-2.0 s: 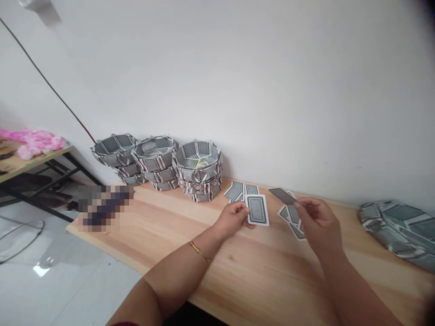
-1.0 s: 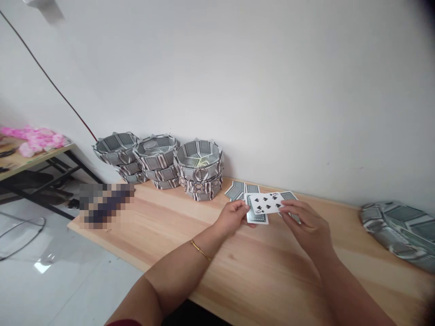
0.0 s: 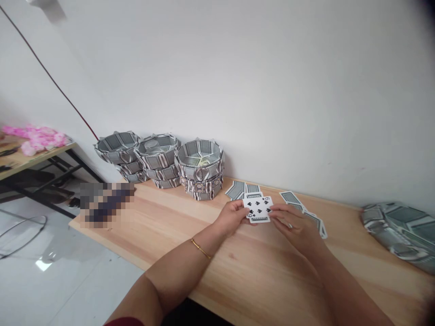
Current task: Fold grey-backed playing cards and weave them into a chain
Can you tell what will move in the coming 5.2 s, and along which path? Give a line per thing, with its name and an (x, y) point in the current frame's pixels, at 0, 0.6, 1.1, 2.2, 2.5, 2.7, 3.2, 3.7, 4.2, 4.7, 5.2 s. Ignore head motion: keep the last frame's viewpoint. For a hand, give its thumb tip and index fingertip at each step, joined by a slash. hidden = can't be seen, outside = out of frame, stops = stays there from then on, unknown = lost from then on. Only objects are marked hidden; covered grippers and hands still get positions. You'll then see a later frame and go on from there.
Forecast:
grey-backed playing card: (260, 219) (262, 204) (260, 212) (262, 219) (260, 215) (259, 211) (259, 215) (260, 222) (260, 224) stops
six of spades card: (258, 207) (265, 215) (287, 203) (275, 214) (271, 207) (270, 206) (269, 207) (265, 212) stops
left hand: (255, 210)/(255, 208) (261, 217)/(262, 215) (259, 214)/(257, 214) (262, 219)/(262, 217) (260, 216)/(261, 212) (259, 212)/(258, 210) (261, 220)/(262, 216) (263, 226)/(264, 221) (259, 217)/(255, 218) stops
right hand: (275, 218)/(270, 217) (273, 214)/(274, 220) (297, 204)/(294, 207) (270, 217)/(280, 228) (271, 215)/(268, 216) (270, 215)/(268, 216) (271, 216)/(268, 217) (269, 219)/(268, 222) stops

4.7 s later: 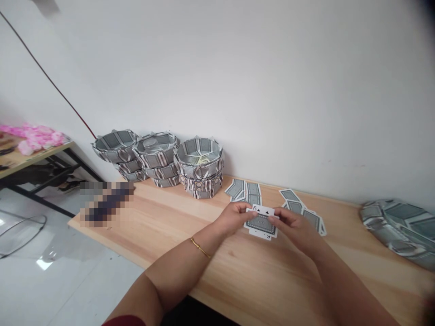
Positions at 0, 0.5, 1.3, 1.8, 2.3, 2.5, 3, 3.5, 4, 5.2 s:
six of spades card: (262, 212) (263, 212) (263, 212) (264, 214) (263, 213) (263, 213) (264, 213) (264, 213) (264, 215) (265, 243)

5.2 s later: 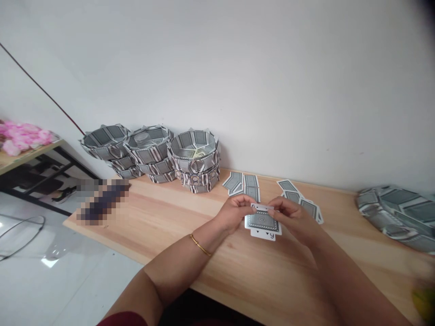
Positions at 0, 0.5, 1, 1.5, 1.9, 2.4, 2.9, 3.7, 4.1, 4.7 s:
grey-backed playing card: (263, 222) (264, 223) (264, 219) (270, 218) (265, 219) (265, 219) (267, 223) (253, 269) stops
six of spades card: (263, 234) (264, 236) (264, 228) (270, 214) (265, 213) (261, 211) (259, 211) (261, 216) (267, 214) (265, 219)
left hand: (260, 211)/(256, 205) (260, 212)/(257, 208) (258, 209)/(258, 212) (258, 213)/(265, 219) (258, 212)/(266, 218) (256, 209)/(262, 205) (266, 215)/(268, 208) (260, 206)/(258, 207) (260, 206)/(261, 204) (266, 213)/(265, 214)
right hand: (269, 210)/(267, 211) (272, 212)/(272, 215) (280, 217)/(280, 222) (274, 211)/(270, 218) (271, 213)/(268, 216) (270, 212)/(268, 216) (270, 213)/(272, 220) (275, 211)/(269, 210) (275, 209)/(271, 208) (270, 213)/(265, 214)

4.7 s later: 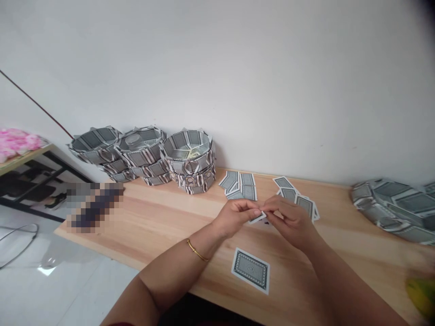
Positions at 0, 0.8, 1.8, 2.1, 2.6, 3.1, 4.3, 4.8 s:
left hand: (262, 213)/(262, 213) (260, 217)/(258, 214) (261, 210)/(257, 211) (259, 208)/(256, 211) (258, 205)/(260, 212) (260, 210)/(260, 214) (263, 212)/(261, 213) (259, 210)/(261, 211)
right hand: (267, 212)/(261, 213) (262, 213)/(261, 216) (261, 208)/(264, 210) (263, 206)/(262, 207) (264, 206)/(264, 207) (263, 208)/(259, 208) (269, 202)/(272, 209) (266, 203)/(268, 209)

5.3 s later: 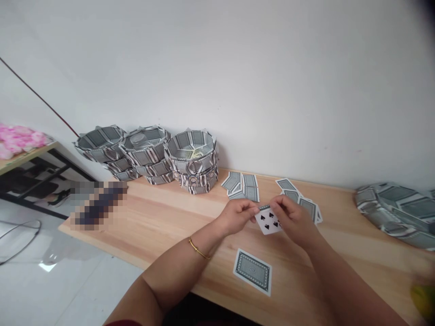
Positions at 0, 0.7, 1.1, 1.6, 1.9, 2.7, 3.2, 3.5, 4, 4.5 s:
grey-backed playing card: (253, 271) (253, 271) (253, 271) (253, 271) (253, 271) (252, 274) (263, 240) (271, 247) (260, 201) (260, 203)
six of spades card: (268, 220) (265, 223) (263, 223) (268, 223) (269, 227) (243, 196) (242, 195) (243, 195) (246, 196) (260, 215)
left hand: (262, 209)/(258, 217) (264, 213)/(261, 218) (262, 210)/(250, 216) (260, 207)/(257, 215) (266, 218)/(260, 222) (236, 186)/(234, 193) (235, 185)/(234, 192) (236, 186)/(235, 192) (245, 193)/(245, 196) (251, 200)/(250, 204)
right hand: (271, 203)/(272, 211) (264, 211)/(264, 216) (269, 208)/(270, 217) (270, 206)/(272, 216) (265, 210)/(267, 218) (262, 304)/(241, 266) (265, 249)/(253, 225) (267, 238)/(259, 221) (272, 200)/(274, 197) (270, 201)/(271, 198)

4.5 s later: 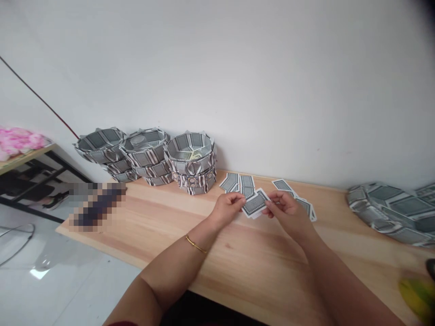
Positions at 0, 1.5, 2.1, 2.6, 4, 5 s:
grey-backed playing card: (256, 203) (258, 219) (259, 221) (259, 222) (264, 221) (260, 207)
six of spades card: (257, 215) (265, 230) (266, 233) (264, 234) (269, 232) (264, 221)
left hand: (248, 200)/(247, 204) (256, 209)/(252, 215) (258, 212)/(253, 217) (258, 214)/(253, 219) (260, 214)/(253, 218) (255, 206)/(250, 210)
right hand: (266, 201)/(268, 198) (266, 204)/(267, 210) (267, 204)/(269, 212) (264, 207)/(264, 213) (265, 207)/(267, 216) (263, 211)/(264, 212)

